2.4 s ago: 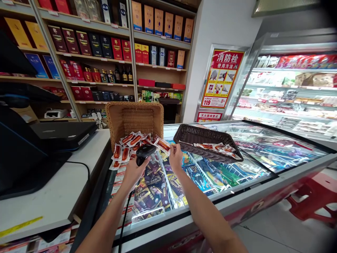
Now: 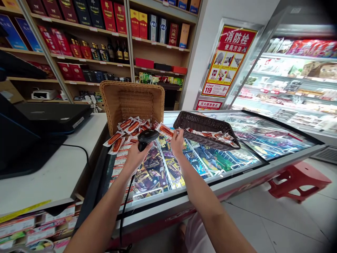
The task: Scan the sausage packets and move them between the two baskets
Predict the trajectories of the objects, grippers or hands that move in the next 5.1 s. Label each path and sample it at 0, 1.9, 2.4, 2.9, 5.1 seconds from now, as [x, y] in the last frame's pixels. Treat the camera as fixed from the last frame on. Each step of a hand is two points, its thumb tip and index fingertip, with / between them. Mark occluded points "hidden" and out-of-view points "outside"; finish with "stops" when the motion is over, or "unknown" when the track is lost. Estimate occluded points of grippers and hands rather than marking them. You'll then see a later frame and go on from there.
black handheld barcode scanner: [147, 137] [66, 135] [107, 135] [140, 135] [79, 131]
red and white sausage packet: [113, 139] [111, 141] [148, 135] [164, 130] hidden
left hand: [152, 143]/[145, 151] [79, 133]/[84, 142] unknown
right hand: [175, 130]/[174, 132] [109, 147]/[113, 147] [156, 134]/[153, 137] [173, 131]/[169, 134] [126, 145]/[131, 150]

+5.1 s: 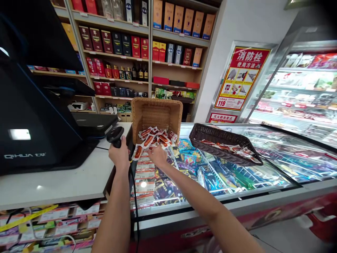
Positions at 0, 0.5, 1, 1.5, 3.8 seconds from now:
black handheld barcode scanner: [115, 135] [140, 139] [163, 142] [166, 143] [129, 135]
red and white sausage packet: [149, 149] [148, 156] [181, 140] [184, 139] hidden
right hand: [147, 150]/[150, 156] [155, 151]/[153, 154] [190, 140]/[188, 144] [192, 140]/[189, 142] [158, 145]/[157, 146]

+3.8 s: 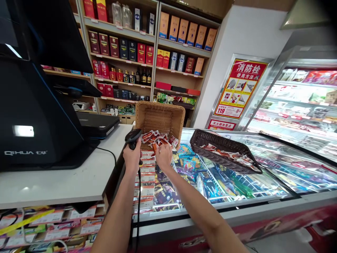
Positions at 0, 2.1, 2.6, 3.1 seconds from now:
black handheld barcode scanner: [133, 137] [147, 138] hidden hidden
red and white sausage packet: hidden [161, 152] [156, 153] [171, 150]
left hand: [140, 139]/[139, 146] [155, 142]/[148, 149] unknown
right hand: [160, 148]/[158, 149] [193, 147]/[193, 145] [158, 155]/[157, 153] [170, 154]/[169, 151]

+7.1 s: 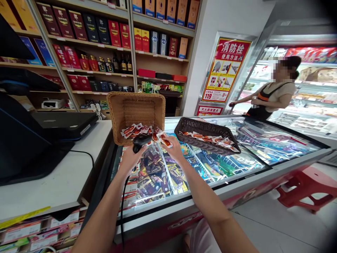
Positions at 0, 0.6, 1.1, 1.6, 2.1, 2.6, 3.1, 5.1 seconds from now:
black handheld barcode scanner: [141, 141] [145, 142] [147, 142] [145, 140] [118, 134] [120, 136] hidden [123, 135]
red and white sausage packet: [165, 140] [167, 138] [167, 138] [177, 132] hidden hidden hidden hidden
red and white sausage packet: hidden hidden hidden hidden hidden [145, 131] [166, 136] [185, 129]
left hand: [146, 146]/[140, 152] [151, 148]/[143, 155] [152, 148]/[143, 155] [151, 146]/[143, 154] [130, 138]/[127, 145] [126, 140]/[126, 144] unknown
right hand: [162, 143]/[162, 138] [166, 143]/[164, 138] [166, 143]/[164, 137] [176, 135]/[176, 130] [188, 134]/[191, 128] [146, 133]/[143, 132] [171, 134]/[172, 136] [177, 130]/[180, 130]

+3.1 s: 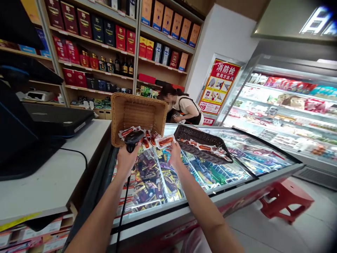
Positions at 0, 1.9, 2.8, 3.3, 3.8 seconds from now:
black handheld barcode scanner: hidden [126, 137] [109, 139] [134, 140] [151, 148]
red and white sausage packet: [165, 142] [185, 137] hidden hidden hidden
red and white sausage packet: hidden hidden [133, 129] [167, 149] [168, 145]
right hand: [171, 140]/[171, 143] [176, 137]/[179, 138] [140, 127]/[138, 128] [165, 144]/[167, 145] [166, 146]/[168, 144]

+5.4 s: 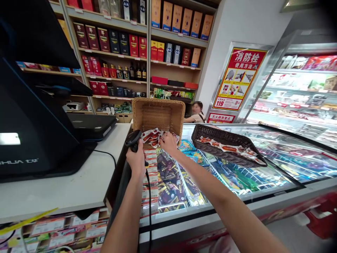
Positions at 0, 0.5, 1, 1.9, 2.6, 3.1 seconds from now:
black handheld barcode scanner: hidden [128, 140] [150, 139] [173, 150] stops
red and white sausage packet: hidden [154, 135] [168, 138] [189, 147] stops
right hand: [160, 140]/[160, 141] [144, 140]/[148, 138] [175, 137]/[173, 139] [197, 143]/[195, 148] stops

